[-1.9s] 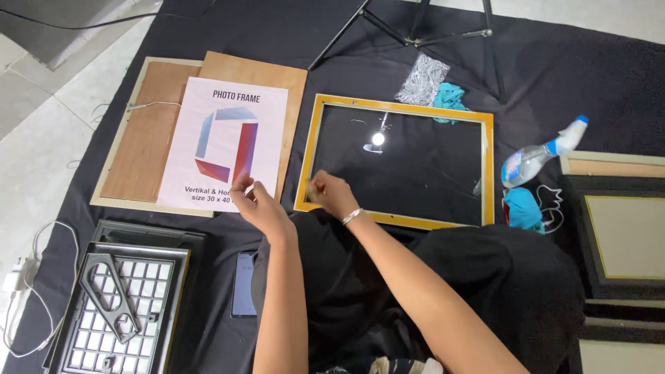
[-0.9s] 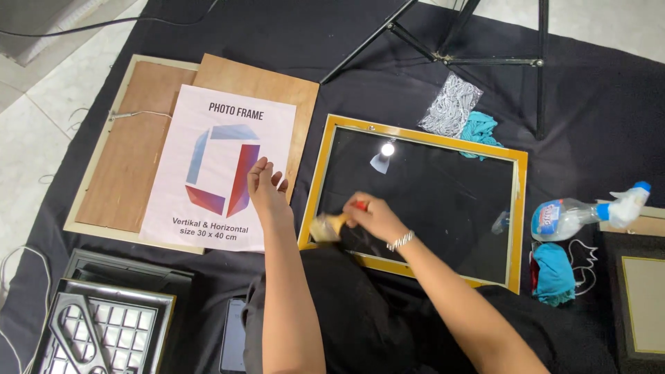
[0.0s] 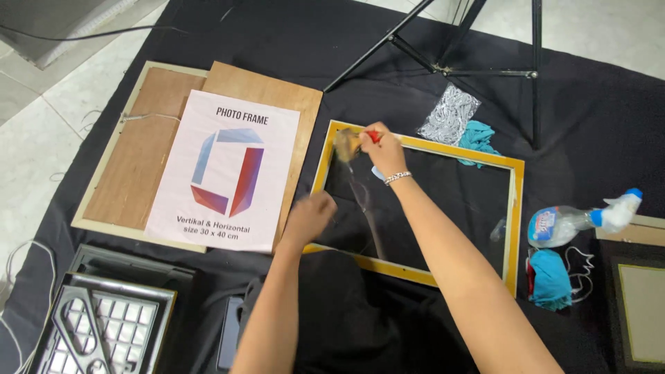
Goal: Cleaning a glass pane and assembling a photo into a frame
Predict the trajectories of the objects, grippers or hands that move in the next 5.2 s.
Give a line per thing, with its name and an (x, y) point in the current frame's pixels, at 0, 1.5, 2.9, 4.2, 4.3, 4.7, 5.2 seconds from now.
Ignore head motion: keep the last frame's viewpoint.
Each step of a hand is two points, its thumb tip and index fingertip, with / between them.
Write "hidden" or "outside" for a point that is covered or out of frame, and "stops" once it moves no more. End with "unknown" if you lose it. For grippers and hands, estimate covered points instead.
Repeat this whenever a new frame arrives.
paintbrush with red and wooden handle: (356, 140) (497, 173) (351, 191) (446, 228) (496, 243) (362, 234) (451, 258)
left hand: (334, 205)/(330, 204) (335, 203)/(324, 199) (327, 202)/(319, 199) (319, 202)/(314, 199) stops
right hand: (360, 137)/(360, 137) (520, 166)/(525, 166) (366, 189)/(364, 182) (465, 225)/(464, 219) (518, 239)/(518, 236) (379, 230)/(377, 223) (474, 254)/(472, 247)

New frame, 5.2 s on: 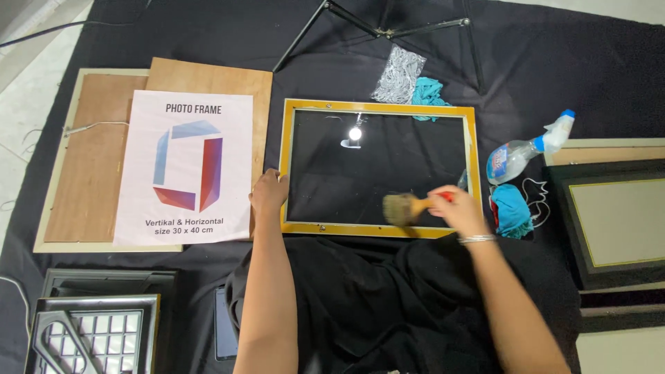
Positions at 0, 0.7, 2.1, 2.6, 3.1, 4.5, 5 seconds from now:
paintbrush with red and wooden handle: (414, 207) (487, 210) (420, 112) (302, 105) (312, 137) (318, 187) (492, 185)
left hand: (285, 177)/(278, 176) (286, 179)/(278, 179) (290, 175)/(283, 177) (290, 172)/(284, 173) (279, 164)/(277, 166) (282, 172)/(277, 172) (284, 171)/(279, 172)
right hand: (432, 198)/(430, 193) (492, 201)/(497, 201) (418, 110)/(425, 109) (296, 99)/(300, 99) (321, 136)/(319, 136) (331, 182)/(330, 176) (505, 176)/(508, 176)

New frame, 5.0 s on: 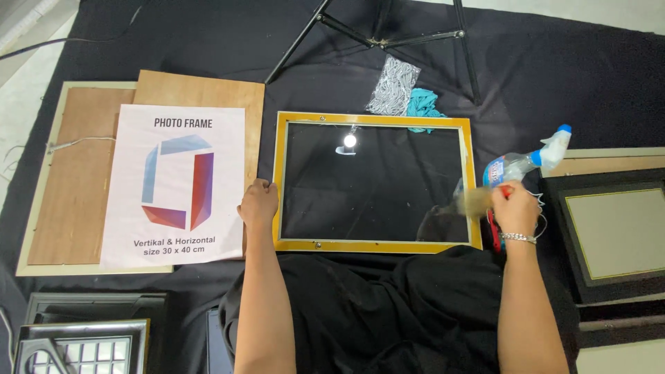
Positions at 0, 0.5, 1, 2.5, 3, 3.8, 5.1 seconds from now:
paintbrush with red and wooden handle: (485, 198) (307, 178) (476, 160) (328, 128) (472, 124) (471, 176) (391, 202)
right hand: (498, 189)/(501, 189) (319, 171)/(318, 165) (483, 154)/(487, 152) (344, 116)/(347, 115) (481, 116)/(485, 117) (475, 174)/(480, 172) (411, 195)/(409, 192)

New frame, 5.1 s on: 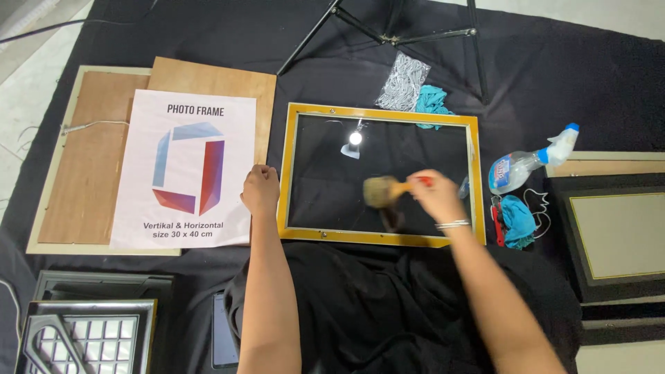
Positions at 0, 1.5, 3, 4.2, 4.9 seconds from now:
paintbrush with red and wooden handle: (395, 189) (477, 145) (469, 119) (492, 228) (522, 214)
left hand: (271, 171)/(269, 172) (273, 170)/(272, 171) (276, 172)/(273, 175) (277, 189)/(272, 188) (284, 205)/(278, 203)
right hand: (415, 182)/(413, 180) (482, 139)/(487, 140) (477, 115)/(482, 115) (494, 213)/(493, 208) (491, 236)/(499, 211)

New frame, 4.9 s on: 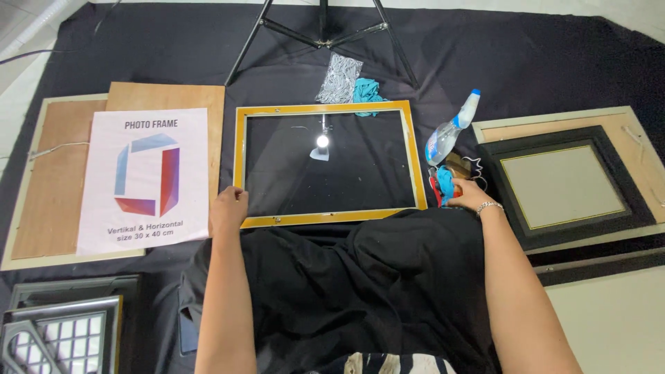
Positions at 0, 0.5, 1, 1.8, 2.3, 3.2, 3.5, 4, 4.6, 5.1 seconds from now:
printed "Photo Frame" paper sheet: (146, 178) (146, 178) (146, 178) (146, 178) (139, 174) (139, 172) (141, 170) (136, 164) (130, 152) (141, 147)
left hand: (244, 195)/(241, 195) (261, 202)/(254, 201) (270, 236)/(255, 231) (172, 220)/(173, 245) (179, 225)/(178, 243) (191, 227)/(170, 247) (169, 231)/(152, 245) (162, 222)/(151, 238) (125, 188)/(121, 194) (128, 185)/(130, 189)
right hand: (444, 204)/(450, 182) (386, 164)/(389, 153) (352, 154)/(354, 148) (314, 208)/(311, 208) (329, 204)/(326, 204) (334, 201)/(331, 201) (332, 199)/(329, 199) (332, 198)/(329, 199) (331, 198)/(328, 198) (327, 195)/(324, 195)

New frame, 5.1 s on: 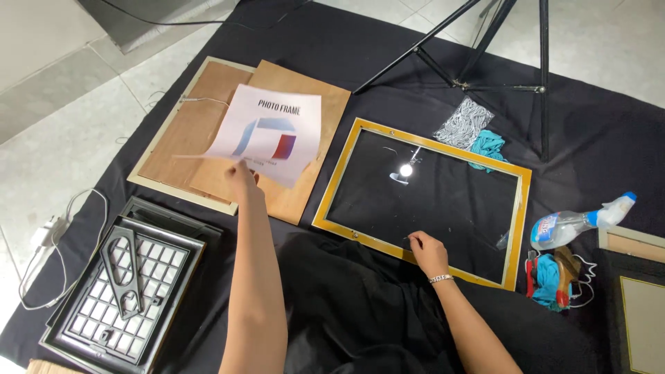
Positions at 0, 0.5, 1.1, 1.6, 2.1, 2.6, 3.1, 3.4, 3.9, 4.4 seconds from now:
printed "Photo Frame" paper sheet: (266, 133) (271, 150) (296, 165) (446, 170) (429, 205) (421, 206) stops
left hand: (241, 160)/(240, 164) (229, 148)/(225, 152) (340, 173)/(333, 166) (331, 175)/(317, 168) (343, 218)/(342, 203) (338, 221)/(347, 212) (341, 223)/(348, 214) (321, 219)/(319, 207) (335, 225)/(315, 215) (343, 224)/(317, 215)
right hand: (413, 240)/(408, 238) (367, 185)/(371, 168) (372, 205)/(376, 167) (510, 221)/(523, 217) (474, 246)/(487, 247) (480, 255)/(496, 250) (485, 258)/(503, 249) (504, 259)/(525, 255) (501, 262)/(519, 274) (490, 254)/(525, 271)

